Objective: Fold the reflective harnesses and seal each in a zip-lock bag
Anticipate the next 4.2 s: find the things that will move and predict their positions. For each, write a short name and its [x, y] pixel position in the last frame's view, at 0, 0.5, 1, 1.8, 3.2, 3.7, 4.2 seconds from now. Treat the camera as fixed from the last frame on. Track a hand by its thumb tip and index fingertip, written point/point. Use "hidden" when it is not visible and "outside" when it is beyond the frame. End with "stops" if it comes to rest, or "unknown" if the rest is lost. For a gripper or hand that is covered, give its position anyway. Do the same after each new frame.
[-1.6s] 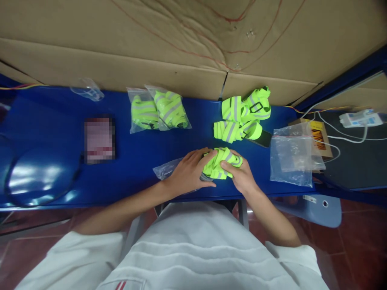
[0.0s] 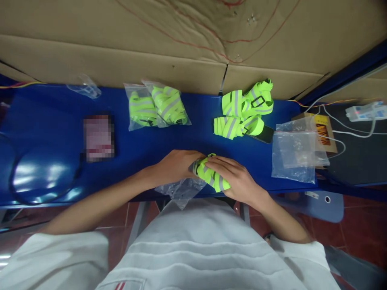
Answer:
neon yellow reflective harness: [212, 174] [208, 176] [211, 189] [212, 174] [200, 145] [197, 167] [194, 169]
clear zip-lock bag: [181, 187] [181, 186] [191, 184] [180, 163] [200, 141] [195, 164] [193, 166]
left hand: [203, 175]/[206, 161] [205, 175]/[211, 152] [199, 167]/[216, 158] [210, 171]/[214, 156] [214, 128]/[216, 114] [208, 136]/[209, 136] [208, 142]/[206, 140]
right hand: [226, 181]/[203, 166] [218, 183]/[203, 173] [216, 184]/[205, 178] [227, 172]/[207, 163] [223, 132]/[228, 105] [198, 162]/[197, 149] [200, 156]/[197, 145]

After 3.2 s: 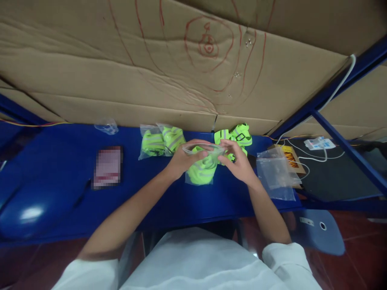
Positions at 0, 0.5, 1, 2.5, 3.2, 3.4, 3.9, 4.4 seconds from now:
neon yellow reflective harness: [202, 168] [197, 189] [195, 190] [193, 188] [190, 195] [190, 195] [191, 199] [193, 202]
clear zip-lock bag: [202, 164] [196, 186] [194, 187] [194, 184] [191, 190] [192, 191] [193, 194] [196, 197]
left hand: [212, 154]/[212, 146] [207, 161]/[207, 163] [206, 166]/[204, 165] [196, 164]/[202, 165] [200, 171]/[205, 172] [202, 177]/[206, 171] [204, 182]/[204, 168] [208, 188]/[207, 164]
right hand: [218, 158]/[219, 140] [198, 185]/[197, 174] [200, 179]/[197, 170] [212, 165]/[214, 170] [210, 175]/[211, 177] [211, 171]/[212, 176] [207, 174]/[208, 179] [203, 176]/[207, 179]

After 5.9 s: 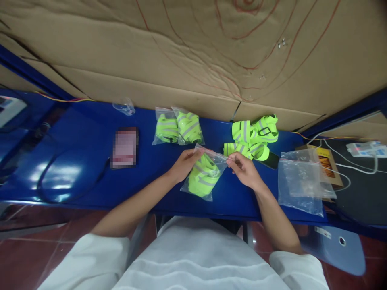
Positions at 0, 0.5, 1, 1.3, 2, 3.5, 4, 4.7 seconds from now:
neon yellow reflective harness: [203, 177] [204, 177] [208, 181] [209, 184] [211, 187] [213, 127] stops
clear zip-lock bag: [204, 173] [205, 173] [208, 178] [209, 180] [210, 184] [214, 124] stops
clear zip-lock bag: [300, 182] [300, 182] [300, 182] [300, 182] [300, 182] [306, 187] [291, 179] [192, 176]
left hand: [204, 149]/[212, 152] [206, 151]/[213, 153] [212, 156]/[219, 156] [215, 159]/[221, 159] [215, 161]/[214, 162] [206, 189]/[212, 184] [191, 160]/[194, 150] [185, 165]/[171, 141]
right hand: [228, 160]/[229, 163] [224, 161]/[226, 162] [222, 163]/[224, 165] [221, 164]/[222, 164] [220, 165]/[221, 167] [314, 187]/[334, 181] [302, 177]/[325, 173] [229, 159]/[227, 145]

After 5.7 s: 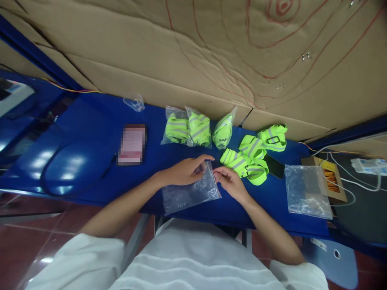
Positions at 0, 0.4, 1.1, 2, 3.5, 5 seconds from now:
clear zip-lock bag: [190, 189] [193, 180] [197, 183] [174, 196] stops
neon yellow reflective harness: [247, 160] [247, 160] [247, 160] [241, 165] [263, 134] [243, 141]
left hand: [205, 173]/[215, 161] [212, 178]/[220, 167] [210, 179]/[213, 173] [233, 174]/[239, 156] [237, 153]/[244, 94] [231, 141]/[237, 108]
right hand: [213, 175]/[212, 174] [213, 177]/[217, 179] [227, 169]/[225, 167] [236, 172]/[242, 154] [263, 136]/[287, 94] [263, 126]/[263, 111]

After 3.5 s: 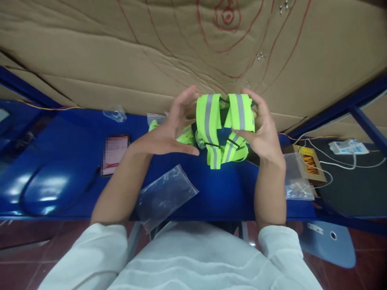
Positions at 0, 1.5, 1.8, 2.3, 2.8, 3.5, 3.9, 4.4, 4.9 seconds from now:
neon yellow reflective harness: [224, 126] [211, 136] [202, 141] [203, 149] [210, 154] [206, 160] [203, 147] [201, 145] [203, 148]
left hand: [204, 147]/[201, 93] [196, 136]/[201, 106] [199, 133]/[195, 120] [184, 126]/[198, 125] [202, 140]/[194, 124] [205, 146]/[202, 137] [182, 121]/[206, 103] [207, 142]/[213, 121] [216, 143]/[215, 124]
right hand: [227, 129]/[242, 89] [230, 120]/[228, 107] [223, 135]/[221, 126] [214, 148]/[220, 112] [222, 138]/[219, 123] [222, 153]/[217, 119] [210, 123]/[210, 113] [212, 113]/[199, 106] [220, 124]/[204, 118]

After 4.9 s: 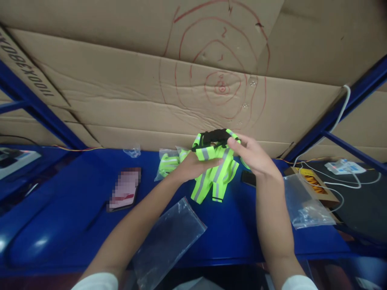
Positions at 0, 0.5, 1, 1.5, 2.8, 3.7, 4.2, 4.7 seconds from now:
neon yellow reflective harness: [215, 164] [219, 160] [211, 167] [210, 167] [204, 161] [205, 159] [212, 155] [215, 161]
left hand: [224, 161]/[221, 148] [218, 148]/[229, 160] [216, 143]/[220, 147] [202, 132]/[224, 150] [210, 149]/[201, 130] [197, 133]/[210, 135] [201, 145]/[217, 146] [192, 133]/[222, 140]
right hand: [228, 140]/[215, 141] [228, 136]/[226, 128] [222, 153]/[220, 125] [223, 147]/[213, 134] [221, 148]/[218, 129] [213, 143]/[214, 127] [220, 135]/[223, 125] [226, 140]/[230, 125]

